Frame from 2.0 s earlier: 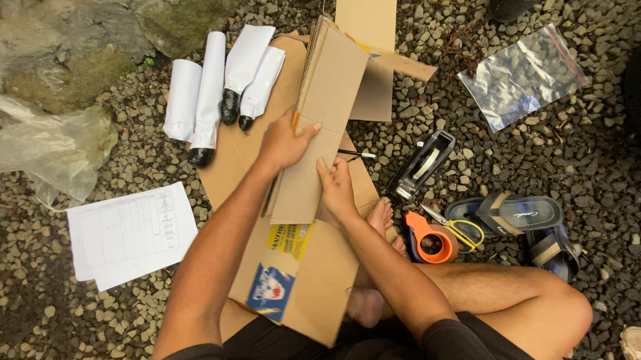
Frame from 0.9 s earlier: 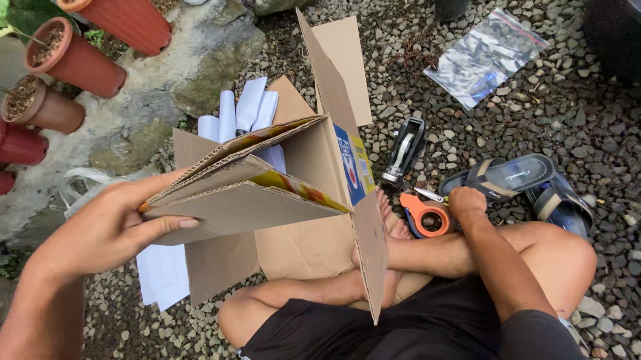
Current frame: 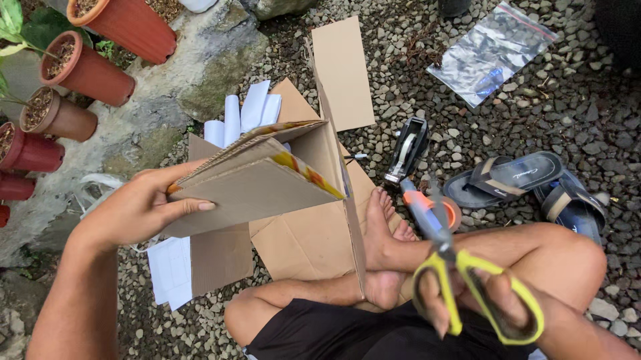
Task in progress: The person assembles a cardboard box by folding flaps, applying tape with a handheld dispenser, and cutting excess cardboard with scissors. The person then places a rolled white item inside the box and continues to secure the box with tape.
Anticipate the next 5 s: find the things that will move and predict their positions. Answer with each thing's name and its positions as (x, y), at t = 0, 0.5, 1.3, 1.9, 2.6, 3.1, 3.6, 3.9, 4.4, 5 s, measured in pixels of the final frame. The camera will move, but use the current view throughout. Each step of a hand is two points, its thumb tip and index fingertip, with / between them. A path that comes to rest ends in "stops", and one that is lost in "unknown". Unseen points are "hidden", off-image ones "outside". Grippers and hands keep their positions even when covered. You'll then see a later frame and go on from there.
folded triangular cardboard box: (260, 180) (266, 196) (264, 267) (259, 217) (261, 224) (276, 235) (283, 226) (290, 215) (303, 225) (305, 238)
yellow-handled scissors: (453, 262) (394, 279) (362, 313) (344, 326) (355, 322) (363, 342) (372, 320) (383, 326) (397, 312) (413, 331)
bent cardboard offcut: (343, 180) (338, 162) (344, 161) (355, 110) (360, 114) (374, 130) (357, 137) (360, 130) (424, 125) (335, 118)
flat creased cardboard offcut: (220, 252) (216, 185) hidden hidden hidden hidden hidden hidden (277, 134) (277, 131)
left hand: (203, 210)/(215, 171) (211, 236)/(214, 188) (241, 260)/(232, 228) (233, 215)/(226, 186) (237, 220)/(227, 191) (251, 234)/(242, 205) (253, 235)/(248, 204) (260, 225)/(258, 194) (266, 231)/(270, 201) (250, 240)/(276, 217)
right hand: (497, 274)/(437, 293) (406, 272)/(380, 308) outside/(379, 322) (359, 330)/(365, 284) (360, 311)/(378, 287) (362, 313)/(381, 297) (372, 322)/(381, 286) (393, 336)/(384, 278) (387, 315)/(397, 271) (410, 328)/(389, 276)

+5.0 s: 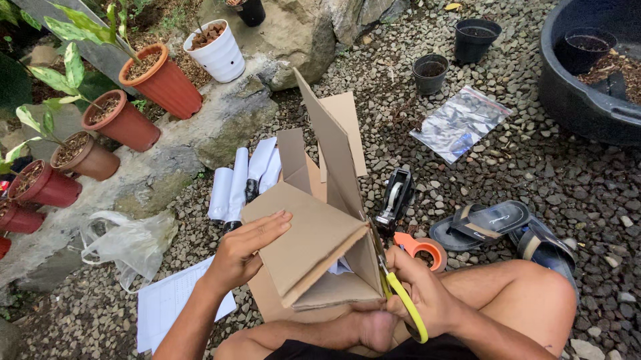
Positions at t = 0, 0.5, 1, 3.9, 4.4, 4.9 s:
folded triangular cardboard box: (309, 245) (301, 210) (207, 146) hidden hidden hidden
yellow-handled scissors: (391, 277) (401, 222) (415, 245) (353, 205) (351, 193) (337, 194)
bent cardboard offcut: (335, 150) (357, 156) (379, 161) stops
flat creased cardboard offcut: (292, 158) (279, 161) (355, 233) hidden hidden hidden
left hand: (262, 247)/(287, 223) (266, 232)/(274, 201) (214, 167)/(209, 155) unknown
right hand: (394, 307)/(377, 277) (405, 234)/(394, 234) (405, 265)/(404, 246) (360, 237)/(395, 197) (358, 215)/(384, 184) (339, 214)/(358, 183)

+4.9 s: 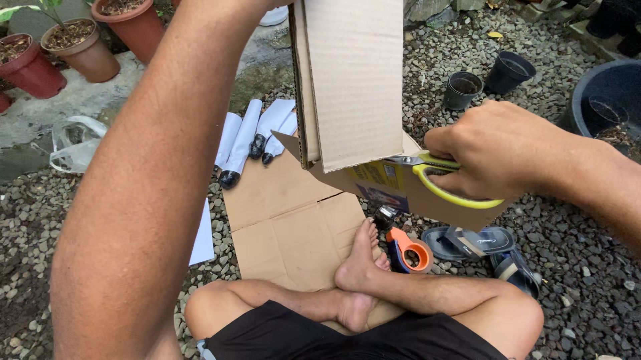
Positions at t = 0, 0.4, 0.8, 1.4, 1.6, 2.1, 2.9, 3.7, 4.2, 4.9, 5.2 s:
folded triangular cardboard box: hidden (332, 67) (322, 83) (310, 131) (310, 134) (301, 135) (300, 161) (307, 168) (307, 169) (297, 151) (294, 130)
yellow-handled scissors: (426, 164) (508, 130) (365, 252) (373, 213) (373, 209) (374, 219) (381, 221) (383, 226) (381, 228) (375, 224) (377, 226)
flat creased cardboard offcut: hidden (414, 174) (453, 153) (421, 135) (409, 128) (408, 143) (397, 142) (402, 151) (400, 153) (401, 155) (385, 159)
right hand: (424, 184)/(451, 159) (492, 170)/(552, 132) (357, 257)/(361, 243) (366, 215)/(363, 217) (375, 207)/(358, 216) (377, 217)/(361, 232) (370, 219)/(373, 225) (373, 220)/(374, 229) (369, 225)/(370, 229) (371, 225)/(362, 230) (380, 222)/(362, 239)

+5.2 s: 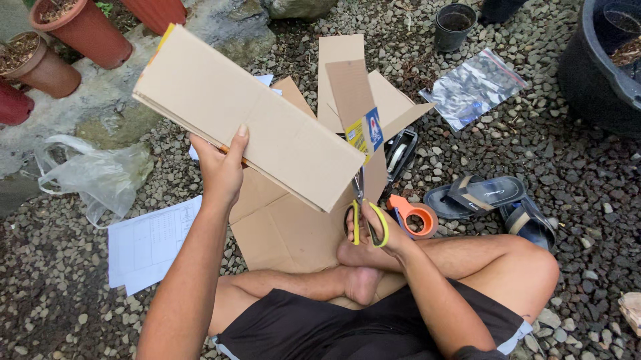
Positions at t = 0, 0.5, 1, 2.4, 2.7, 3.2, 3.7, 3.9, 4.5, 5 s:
folded triangular cardboard box: (250, 118) (242, 100) (249, 116) (257, 212) (274, 213) (277, 183) (308, 207) (303, 212) (283, 225) (291, 245)
yellow-handled scissors: (363, 205) (367, 206) (375, 205) hidden hidden hidden hidden hidden (266, 173) (266, 173)
flat creased cardboard offcut: (361, 130) (359, 149) (408, 211) (374, 191) stops
left hand: (244, 130)/(210, 116) (254, 130)/(214, 97) (219, 115)/(212, 100) (278, 216)/(257, 200) (278, 216)/(261, 200) (271, 219)/(256, 197) (314, 255)/(300, 233) (294, 259)/(285, 218) (299, 257)/(254, 195) (246, 233)/(241, 176)
right hand: (364, 200)/(349, 221) (366, 193)/(358, 215) (406, 198)/(357, 215) (220, 197)/(212, 160) (226, 203)/(223, 160) (270, 212)/(297, 147) (296, 238)/(334, 189) (293, 245)/(327, 191) (288, 268)/(300, 207) (328, 249)/(306, 219)

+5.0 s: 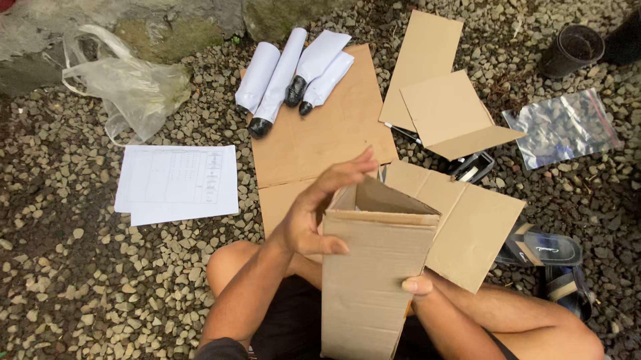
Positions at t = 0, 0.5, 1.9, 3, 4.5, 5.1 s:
folded triangular cardboard box: (373, 270) (355, 292) (458, 175) (401, 237) (382, 266) (377, 276)
left hand: (347, 254)/(356, 178) (315, 297)/(398, 233) (365, 250)/(364, 224) (426, 278)/(373, 156) (374, 323)/(361, 227) (366, 339)/(362, 248)
right hand: (401, 279)/(371, 229) (397, 296)/(356, 241) (547, 140)/(513, 113) (385, 260)/(453, 199) (356, 320)/(409, 244) (362, 343)/(405, 256)

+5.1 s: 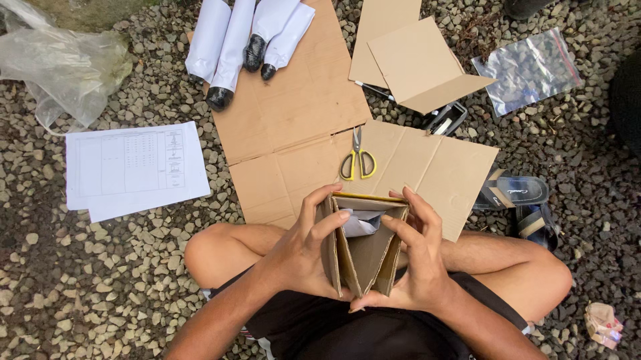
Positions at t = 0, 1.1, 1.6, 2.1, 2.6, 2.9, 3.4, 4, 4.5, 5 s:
folded triangular cardboard box: (363, 240) (361, 215) (354, 190) (319, 154) (328, 153) (343, 139) (339, 143) (324, 145) (298, 149) (264, 150)
left hand: (357, 303)/(344, 213) (357, 298)/(340, 183) (360, 222)/(313, 129) (325, 121)/(251, 84) (304, 147)/(325, 138) (306, 116)/(335, 106) (302, 117)/(332, 105) (300, 139)/(311, 127) (303, 155)/(284, 147) (264, 151)/(274, 150)
right hand: (353, 308)/(390, 215) (385, 260)/(398, 187) (358, 244)/(402, 173) (331, 210)/(353, 168) (350, 161)/(349, 146) (344, 107)/(371, 126) (342, 107)/(364, 126) (335, 141)/(351, 139) (310, 179)/(315, 156) (451, 194)/(484, 190)

